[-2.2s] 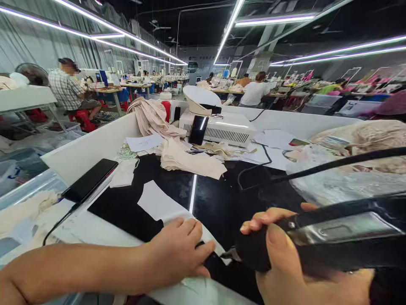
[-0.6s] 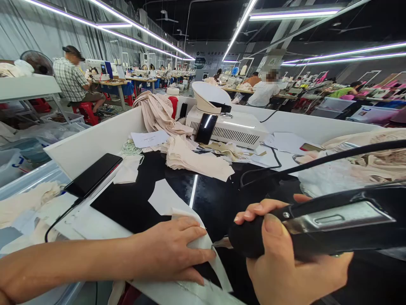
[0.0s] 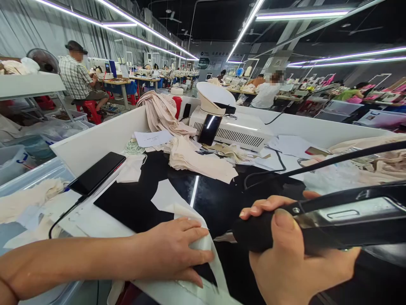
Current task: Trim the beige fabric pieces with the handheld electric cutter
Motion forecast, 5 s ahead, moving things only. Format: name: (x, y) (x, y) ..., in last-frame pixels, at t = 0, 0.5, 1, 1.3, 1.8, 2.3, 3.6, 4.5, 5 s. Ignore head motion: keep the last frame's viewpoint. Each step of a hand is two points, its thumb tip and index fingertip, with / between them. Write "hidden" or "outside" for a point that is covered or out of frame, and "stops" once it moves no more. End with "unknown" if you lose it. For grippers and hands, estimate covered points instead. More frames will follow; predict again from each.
black handheld electric cutter: (333, 220) (336, 219) (321, 210) (326, 220) (334, 229) (338, 228) (332, 232) (336, 223) (333, 225)
beige fabric piece: (187, 220) (188, 222) (188, 232) (180, 221) (177, 217) (180, 217) (177, 220) (176, 227) (178, 234)
left hand: (201, 285)/(208, 255) (205, 292)/(210, 260) (180, 236)/(190, 244) (171, 229)/(175, 234) (176, 229)/(177, 236) (197, 241)/(192, 252) (203, 252)/(207, 249) (202, 270)/(211, 261) (208, 272)/(206, 252)
right hand: (262, 194)/(301, 196) (263, 193)/(299, 195) (258, 188)/(290, 193) (266, 194)/(306, 190) (268, 202)/(301, 200) (271, 199)/(300, 202) (269, 201)/(302, 197) (262, 196)/(296, 195) (266, 198)/(297, 197)

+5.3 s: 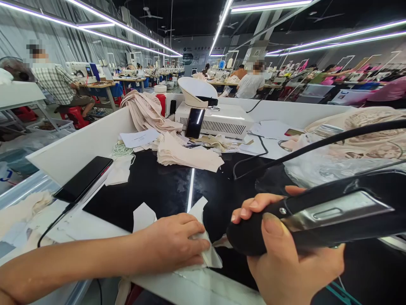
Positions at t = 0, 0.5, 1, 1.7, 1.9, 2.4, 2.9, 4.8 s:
black handheld electric cutter: (322, 218) (324, 217) (319, 209) (317, 209) (316, 212) (313, 214) (287, 193) (335, 172)
beige fabric piece: (179, 239) (179, 239) (182, 246) (189, 260) (185, 257) (183, 256) (182, 241) (186, 226)
left hand: (208, 259)/(203, 246) (204, 264)/(204, 247) (210, 273)/(208, 254) (198, 230)/(205, 234) (195, 227)/(200, 230) (193, 245)/(201, 237) (195, 237)/(200, 229) (219, 209)/(215, 214)
right hand: (254, 197)/(285, 190) (253, 197)/(286, 189) (251, 193)/(285, 188) (255, 198)/(282, 188) (256, 198)/(280, 190) (250, 196)/(281, 190) (230, 178)/(261, 173) (230, 182)/(212, 183)

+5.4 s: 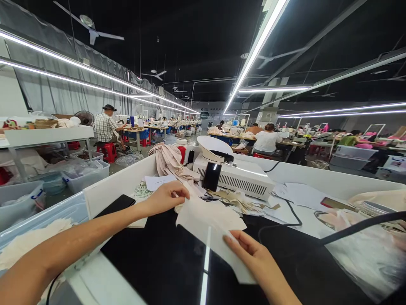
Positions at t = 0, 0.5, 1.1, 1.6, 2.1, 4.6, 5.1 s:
beige fabric piece: (211, 227) (205, 201) (208, 210) stops
beige fabric piece: (138, 220) (138, 220) (138, 220) (139, 211) (159, 205) (198, 296) (204, 298)
left hand: (183, 201)/(187, 202) (194, 179)/(191, 177) (164, 189)/(162, 185) (160, 198)/(158, 194) (185, 190)/(179, 195) (214, 262)/(208, 273) outside

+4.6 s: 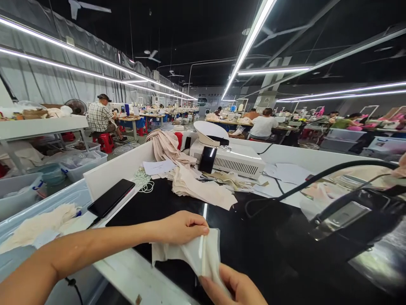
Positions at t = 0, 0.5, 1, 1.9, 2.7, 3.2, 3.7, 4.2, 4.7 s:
black handheld electric cutter: (349, 220) (349, 220) (341, 218) (282, 199) (278, 199) (279, 199) (279, 201) stops
beige fabric piece: (193, 252) (198, 259) (199, 270) (188, 277) (184, 274) (185, 271) stops
left hand: (209, 231)/(203, 240) (220, 275)/(216, 273) (229, 289)/(225, 288) outside/(231, 285) (227, 300)/(229, 280) (233, 296)/(228, 276) (232, 295)/(228, 276) (230, 295)/(228, 277) (235, 292)/(228, 277)

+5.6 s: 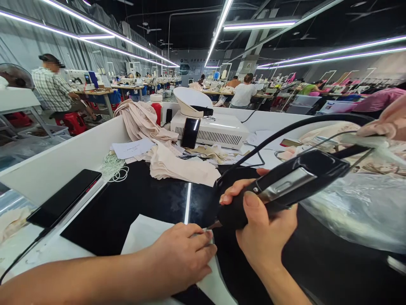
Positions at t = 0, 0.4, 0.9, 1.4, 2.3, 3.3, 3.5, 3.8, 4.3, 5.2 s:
black handheld electric cutter: (285, 187) (344, 212) outside outside outside (358, 253) (348, 248) (373, 260) (394, 271) outside
beige fabric piece: (171, 249) (170, 233) (168, 229) (168, 230) (169, 228) (175, 232) stops
left hand: (212, 265)/(210, 251) (200, 238)/(200, 225) (221, 293)/(216, 273) (221, 296)/(213, 274) (220, 293)/(213, 274) (224, 294)/(213, 278) (225, 295)/(214, 278) (224, 291)/(212, 277) (222, 290)/(210, 278) (222, 291)/(208, 280)
right hand: (239, 182)/(255, 181) (270, 199)/(298, 187) (307, 238)/(331, 215) (305, 238)/(331, 219) (295, 239)/(321, 224) (279, 224)/(312, 210) (270, 220)/(304, 209) (284, 223)/(319, 212) (295, 231)/(326, 218) (304, 248)/(337, 233)

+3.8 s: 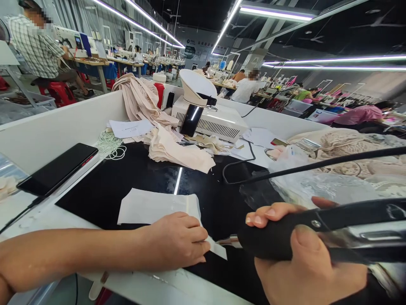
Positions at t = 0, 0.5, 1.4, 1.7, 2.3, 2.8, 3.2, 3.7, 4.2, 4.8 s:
black handheld electric cutter: (346, 234) (359, 242) (367, 257) (366, 236) (323, 203) (299, 190) (289, 191) (295, 199) (297, 207) (308, 209)
beige fabric piece: (167, 210) (166, 211) (166, 211) (173, 214) (166, 233) (163, 231) (162, 232) (163, 234) (161, 237) (160, 238)
left hand: (205, 257)/(197, 247) (204, 256)/(195, 247) (204, 257)/(193, 248) (193, 221)/(189, 224) (189, 214)/(194, 212) (194, 231)/(204, 219) (193, 232)/(200, 222) (193, 233)/(203, 222) (192, 240)/(212, 220) (191, 239)/(206, 224)
right hand: (278, 204)/(306, 197) (286, 210)/(312, 202) (290, 224)/(317, 214) (293, 210)/(313, 203) (274, 186)/(281, 192) (259, 182)/(270, 186) (251, 184)/(258, 185) (248, 189)/(260, 188) (250, 197)/(262, 190) (260, 197)/(271, 191)

